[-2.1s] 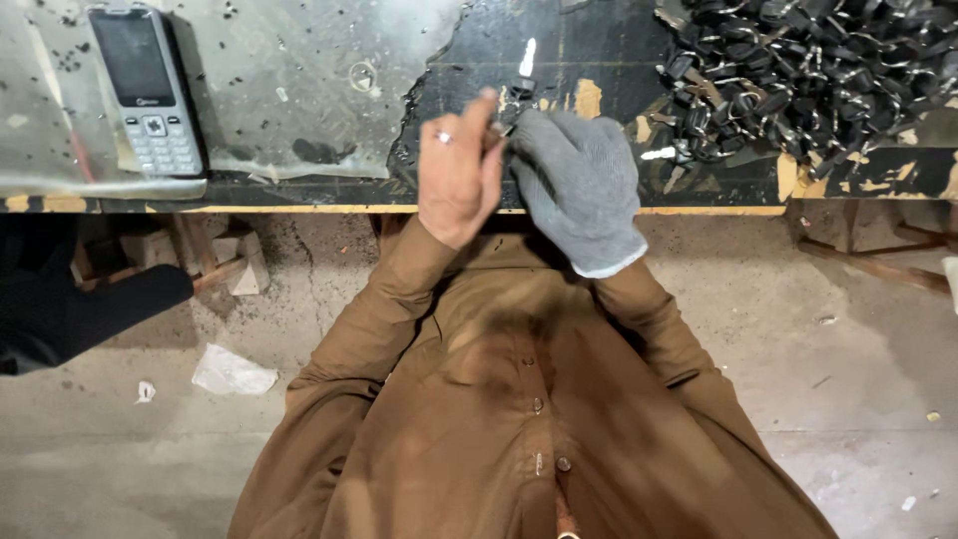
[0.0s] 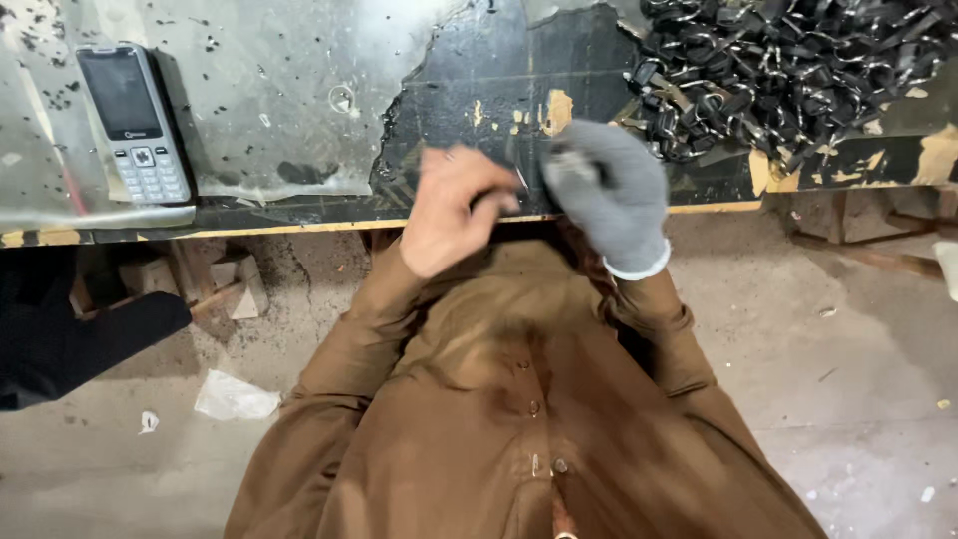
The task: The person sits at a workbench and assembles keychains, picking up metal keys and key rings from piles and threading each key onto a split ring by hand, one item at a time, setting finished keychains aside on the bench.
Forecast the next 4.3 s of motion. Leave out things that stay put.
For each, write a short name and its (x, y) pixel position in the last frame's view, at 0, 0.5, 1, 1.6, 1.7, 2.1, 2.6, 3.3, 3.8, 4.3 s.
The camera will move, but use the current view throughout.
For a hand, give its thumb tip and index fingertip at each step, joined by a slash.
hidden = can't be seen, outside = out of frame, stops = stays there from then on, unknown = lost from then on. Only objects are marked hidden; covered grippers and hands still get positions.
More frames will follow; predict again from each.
small tape-wrapped hand tool: (570, 165) (619, 159) (615, 168) (563, 151) (535, 173) (530, 162) (525, 148) hidden hidden (552, 176)
black-headed keys on a ring: hidden hidden hidden (513, 95) (510, 104) (512, 109) (507, 102) (512, 88) (489, 107) (513, 191)
right hand: (566, 170)/(572, 131) (595, 179)/(638, 109) (568, 183)/(614, 122) (537, 155)/(562, 108) (529, 176)/(534, 134) (515, 164)/(512, 133) (513, 152)/(517, 134) (504, 143)/(503, 114) (488, 170)/(483, 133) (514, 198)/(532, 133)

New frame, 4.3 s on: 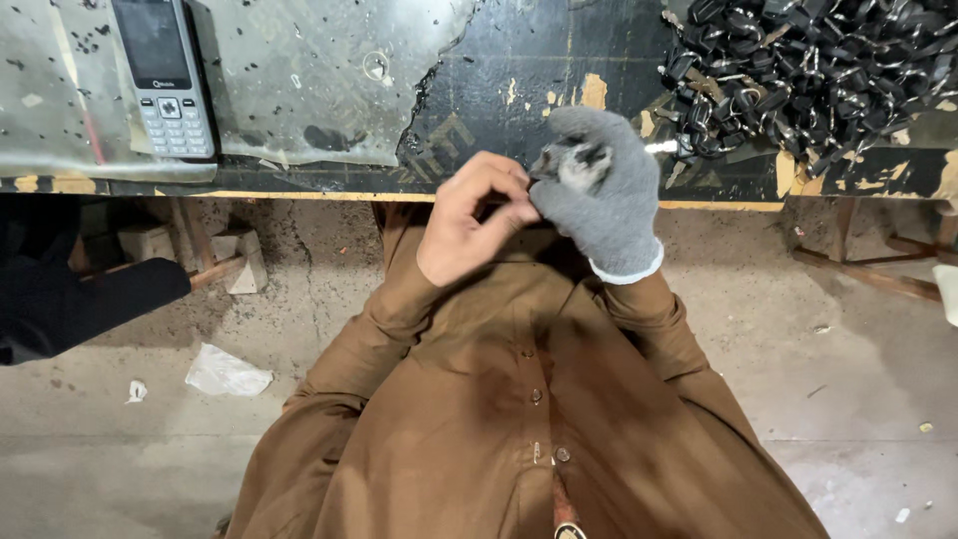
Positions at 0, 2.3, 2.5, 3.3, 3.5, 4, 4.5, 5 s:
small tape-wrapped hand tool: (576, 165) (641, 159) (640, 161) (560, 132) (567, 139) (583, 157) (599, 174) (574, 142)
black-headed keys on a ring: hidden hidden hidden (549, 93) (551, 88) (552, 86) (538, 174) (564, 91)
right hand: (536, 184)/(560, 119) (599, 172)/(663, 108) (587, 174)/(645, 115) (555, 145)/(564, 109) (546, 145)/(549, 125) (548, 137)/(549, 115) (550, 190)/(614, 119) (577, 153)/(600, 97)

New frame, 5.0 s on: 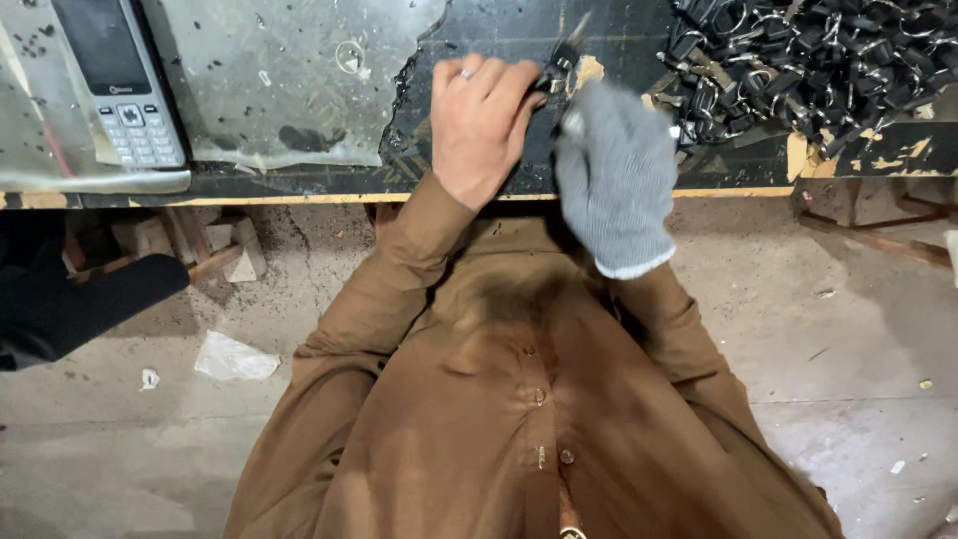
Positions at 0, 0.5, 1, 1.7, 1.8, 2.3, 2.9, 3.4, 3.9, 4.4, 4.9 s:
small tape-wrapped hand tool: (570, 126) hidden hidden hidden hidden (545, 134) (561, 147) (661, 146) (597, 173) (574, 129) (575, 120)
black-headed keys on a ring: (558, 69) (551, 71) (566, 62) (563, 50) (564, 48) (534, 58) (531, 123) hidden hidden hidden hidden
left hand: (537, 94)/(541, 72) (522, 106)/(532, 101) (529, 99)/(528, 89) (521, 110)/(519, 54) (519, 119)/(516, 58) (485, 103)/(494, 67) (505, 158)/(512, 107) unknown
right hand: (574, 137)/(597, 77) (543, 119)/(553, 96) (550, 116)/(549, 86) (541, 120)/(546, 92) (538, 110)/(539, 67) (533, 143)/(542, 102) (575, 138)/(573, 101) (632, 159)/(683, 91) (553, 177)/(579, 133) (556, 140)/(573, 117) (559, 123)/(575, 87)

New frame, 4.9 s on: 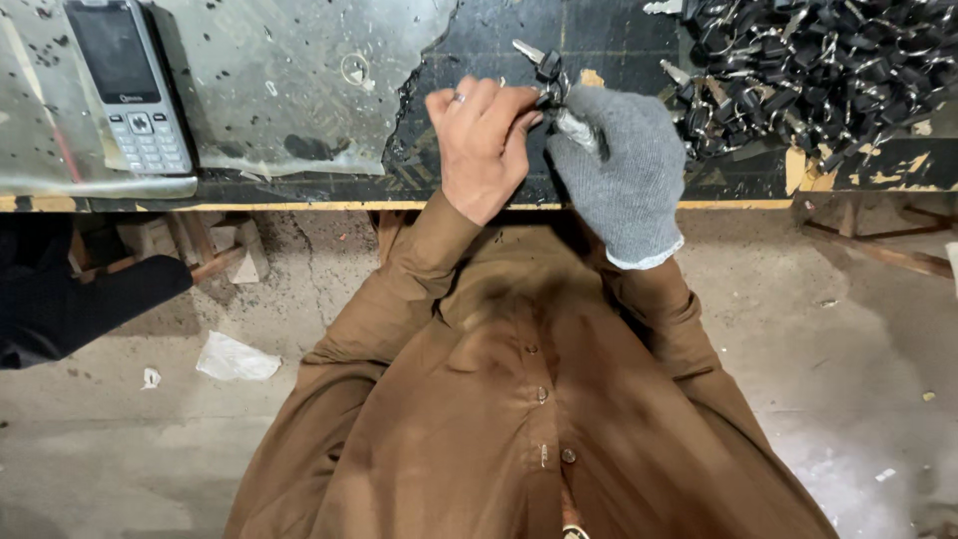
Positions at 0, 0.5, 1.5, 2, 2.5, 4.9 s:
small tape-wrapped hand tool: (576, 132) (592, 140) (570, 134) (569, 125) hidden (621, 160)
black-headed keys on a ring: (549, 78) (536, 73) (556, 86) (561, 75) (566, 65) hidden
left hand: (528, 112)/(529, 98) (504, 132)/(531, 92) (516, 124)/(531, 104) (528, 106)/(531, 96) (529, 112)/(531, 97) (546, 50)/outside
right hand: (560, 134)/(576, 100) (555, 138)/(589, 88) (561, 145)/(580, 100) (558, 129)/(574, 92) (544, 113)/(552, 100) (568, 171)/(621, 119)

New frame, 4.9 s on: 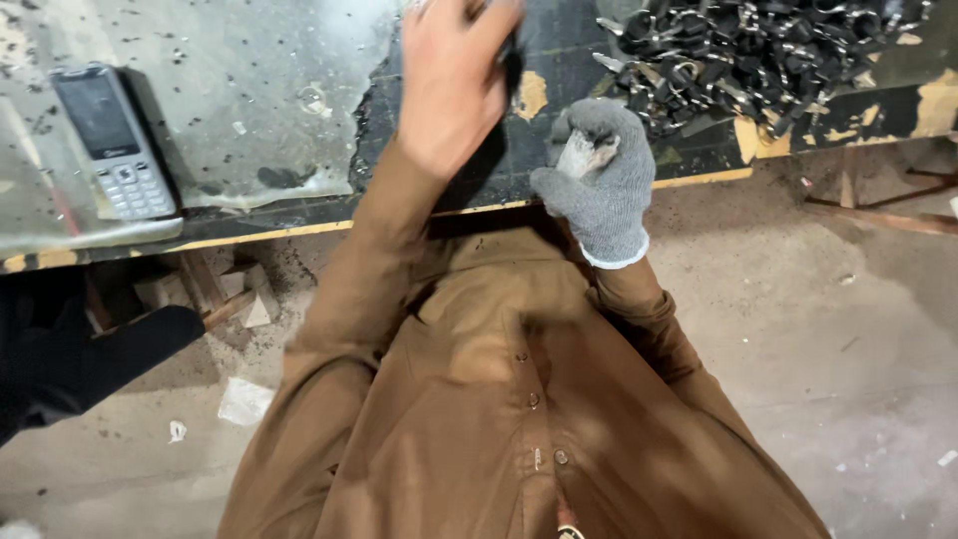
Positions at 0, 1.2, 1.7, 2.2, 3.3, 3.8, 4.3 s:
small tape-wrapped hand tool: (582, 154) (524, 130) (505, 129) hidden hidden (538, 152) (599, 159)
black-headed keys on a ring: (510, 60) (500, 91) (501, 86) (497, 64) (487, 87) (479, 101) hidden
left hand: (492, 62)/(522, 9) (473, 124)/(469, 94) (480, 126)/(488, 108) (475, 105)/(481, 84) (467, 147)/(457, 106) (427, 113)/(409, 77) (615, 26)/(607, 12)
right hand: (533, 171)/(576, 115) (512, 135)/(516, 99) (501, 149)/(506, 130) (498, 124)/(491, 88) (486, 155)/(481, 124) (550, 143)/(545, 114) (561, 181)/(612, 97)

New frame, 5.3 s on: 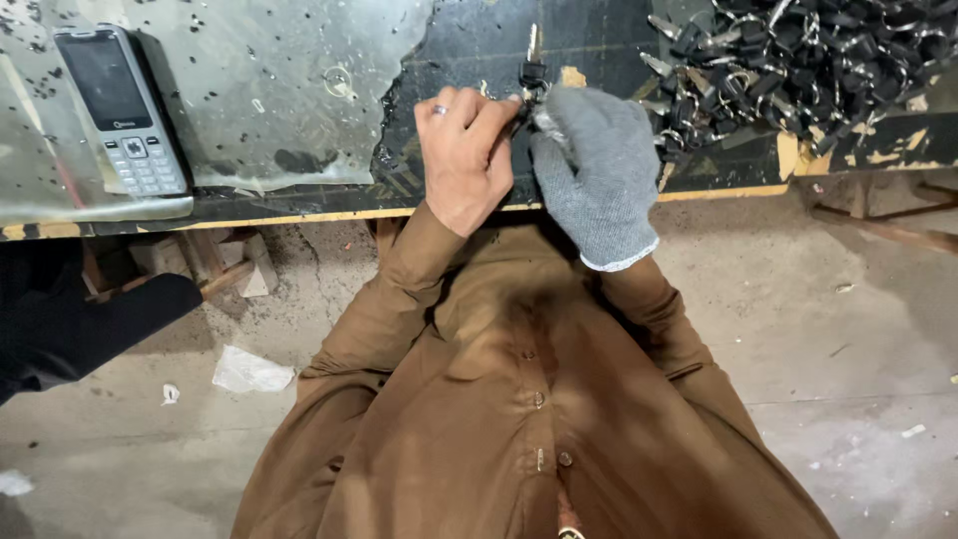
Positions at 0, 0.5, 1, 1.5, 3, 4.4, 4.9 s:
small tape-wrapped hand tool: (549, 126) (554, 125) (581, 168) (622, 128) hidden hidden (617, 167)
black-headed keys on a ring: (531, 84) (529, 79) hidden hidden (519, 68) (487, 92) hidden
left hand: (500, 131)/(514, 109) (511, 116)/(517, 97) (473, 168)/(509, 132) (526, 165)/(546, 142) (495, 97)/(501, 50) (473, 153)/(466, 109) (396, 16)/(400, 1)
right hand: (542, 133)/(557, 98) (545, 131)/(545, 91) (551, 179)/(596, 93) (577, 121)/(615, 56) (538, 135)/(536, 91) (488, 152)/(482, 112) (614, 191)/(638, 105)

